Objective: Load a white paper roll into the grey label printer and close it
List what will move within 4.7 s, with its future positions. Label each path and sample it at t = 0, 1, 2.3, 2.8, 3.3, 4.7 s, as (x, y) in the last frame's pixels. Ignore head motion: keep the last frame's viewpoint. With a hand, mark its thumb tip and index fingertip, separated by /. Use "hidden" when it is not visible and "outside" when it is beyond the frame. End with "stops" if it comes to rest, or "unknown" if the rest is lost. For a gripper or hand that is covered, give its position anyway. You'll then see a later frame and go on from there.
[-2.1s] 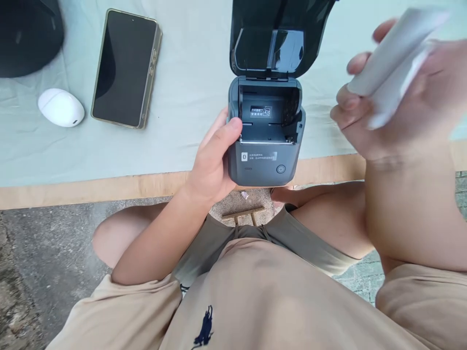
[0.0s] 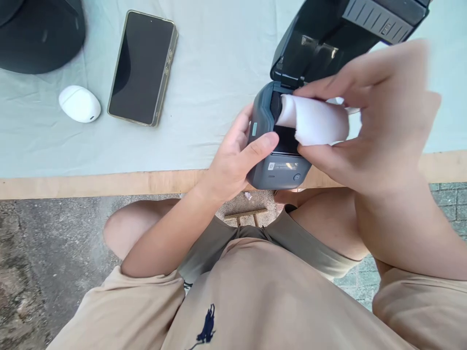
grey label printer: (281, 131) (286, 131) (285, 126) (294, 129) (292, 127) (294, 135)
white paper roll with narrow core: hidden (296, 119) (290, 130) (295, 138) (288, 163) (295, 177)
left hand: (276, 128)/(277, 107) (277, 123)/(282, 104) (283, 150)/(267, 103) (291, 159)/(273, 100) (291, 156)/(268, 93) (285, 136)/(286, 110)

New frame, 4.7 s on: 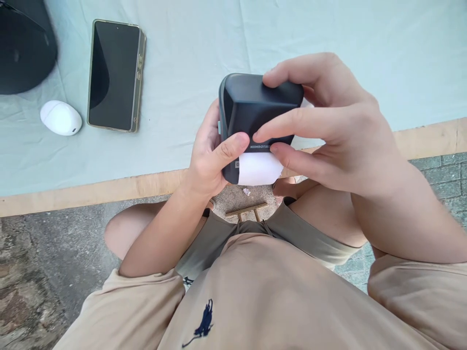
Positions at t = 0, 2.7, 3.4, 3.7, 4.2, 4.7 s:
white paper roll with narrow core: (260, 167) hidden (374, 57) stops
white paper roll with wide black core: (320, 84) (320, 84) (320, 84) (341, 73) (342, 79) (278, 99)
left hand: (246, 128)/(249, 102) (239, 109)/(248, 94) (240, 110)/(248, 93) (234, 110)/(241, 90) (234, 105)/(242, 89) (241, 116)/(240, 92)

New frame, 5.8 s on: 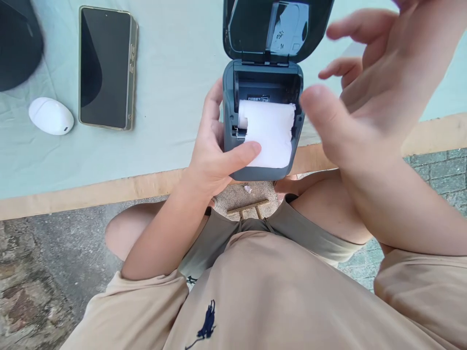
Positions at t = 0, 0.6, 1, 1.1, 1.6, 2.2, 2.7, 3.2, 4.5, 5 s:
grey label printer: (263, 117) (260, 118) (259, 120) (259, 120) (257, 120) (261, 107) (260, 120) (255, 116) stops
white paper roll with narrow core: (391, 40) (391, 40) (391, 40) (391, 40) (391, 40) (391, 40) (391, 40) hidden (391, 42) (404, 29)
white paper roll with wide black core: (266, 122) (264, 152) (261, 165) (261, 164) (261, 155) (259, 121) (269, 122) hidden (304, 94) (304, 94)
left hand: (260, 145)/(237, 82) (257, 154)/(226, 75) (243, 126)/(237, 86) (244, 124)/(240, 89) (208, 96)/(250, 94) (217, 95)/(250, 86) (244, 112)/(253, 85) (223, 102)/(237, 84) (219, 98)/(238, 82) (224, 100)/(242, 82)
right hand: (302, 100)/outside (286, 129)/(272, 87) (274, 139)/(267, 73) (274, 139)/(267, 75) (284, 121)/(272, 60) (307, 76)/(323, 35) (271, 124)/(262, 98) unknown

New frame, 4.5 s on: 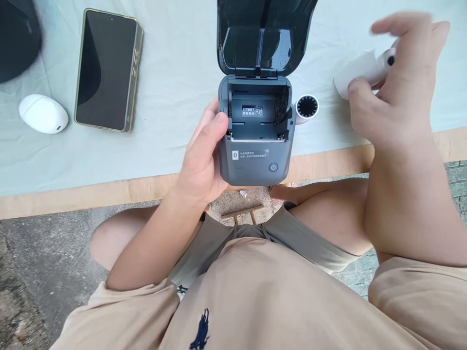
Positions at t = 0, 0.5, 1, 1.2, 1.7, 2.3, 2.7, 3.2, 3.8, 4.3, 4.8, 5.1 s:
grey label printer: (255, 124) (258, 124) (261, 125) (260, 128) (260, 128) (257, 125) (265, 126) (262, 127) (263, 131) (262, 131) (264, 126) (267, 130)
white paper roll with narrow core: (379, 66) (391, 55) (285, 110) (275, 112) (264, 123) (260, 130) (267, 136) (266, 164) (266, 172) (257, 172) (266, 128) (269, 134)
left hand: (223, 107)/(241, 94) (227, 110)/(246, 94) (238, 115)/(241, 91) (239, 117)/(244, 95) (237, 117)/(245, 95) (256, 141)/(239, 95) (266, 168)/(232, 78) (263, 162)/(228, 78) (237, 117)/(252, 97) (222, 107)/(247, 109) (234, 112)/(255, 101) (244, 121)/(261, 98)
right hand: (348, 95)/(363, 30) (399, 42)/(387, 19) (287, 133)/(289, 92) (283, 129)/(281, 111) (280, 131)/(274, 127) (276, 145)/(278, 121) unknown

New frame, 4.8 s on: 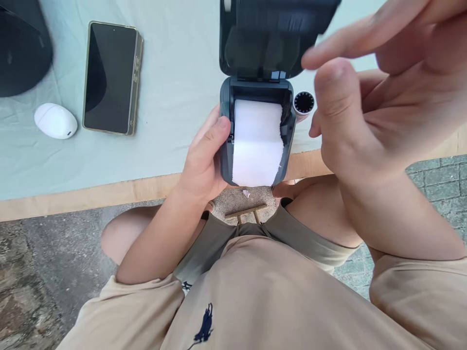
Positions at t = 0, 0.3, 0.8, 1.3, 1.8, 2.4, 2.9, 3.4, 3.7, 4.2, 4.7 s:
white paper roll with narrow core: (258, 126) (263, 132) (287, 131) (421, 47) (367, 67) (371, 65) stops
white paper roll with wide black core: (302, 105) (302, 105) (302, 105) (302, 105) (302, 105) (320, 122) (345, 112) hidden hidden (267, 118) (254, 131)
left hand: (227, 113)/(248, 101) (237, 121)/(254, 98) (240, 123)/(255, 111) (234, 116)/(256, 97) (236, 115)/(255, 96) (236, 115)/(255, 97) (235, 115)/(252, 101) (238, 115)/(256, 99) (241, 118)/(256, 102) (245, 122)/(255, 94) (247, 132)/(242, 106)

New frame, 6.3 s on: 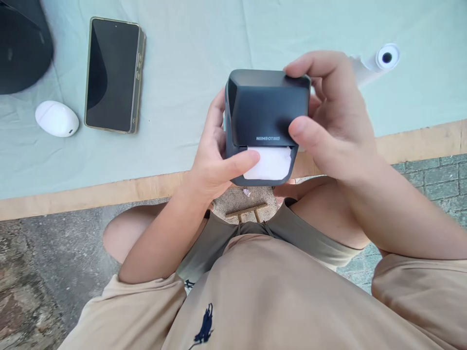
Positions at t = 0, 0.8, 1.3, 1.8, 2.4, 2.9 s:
white paper roll with wide black core: (267, 162) (263, 157) (261, 163) (267, 124) (272, 131) hidden
left hand: (262, 148)/(245, 89) (214, 99)/(253, 98) (219, 98)/(244, 107) (241, 105)/(264, 97) (247, 117)/(257, 95) (237, 110)/(249, 94)

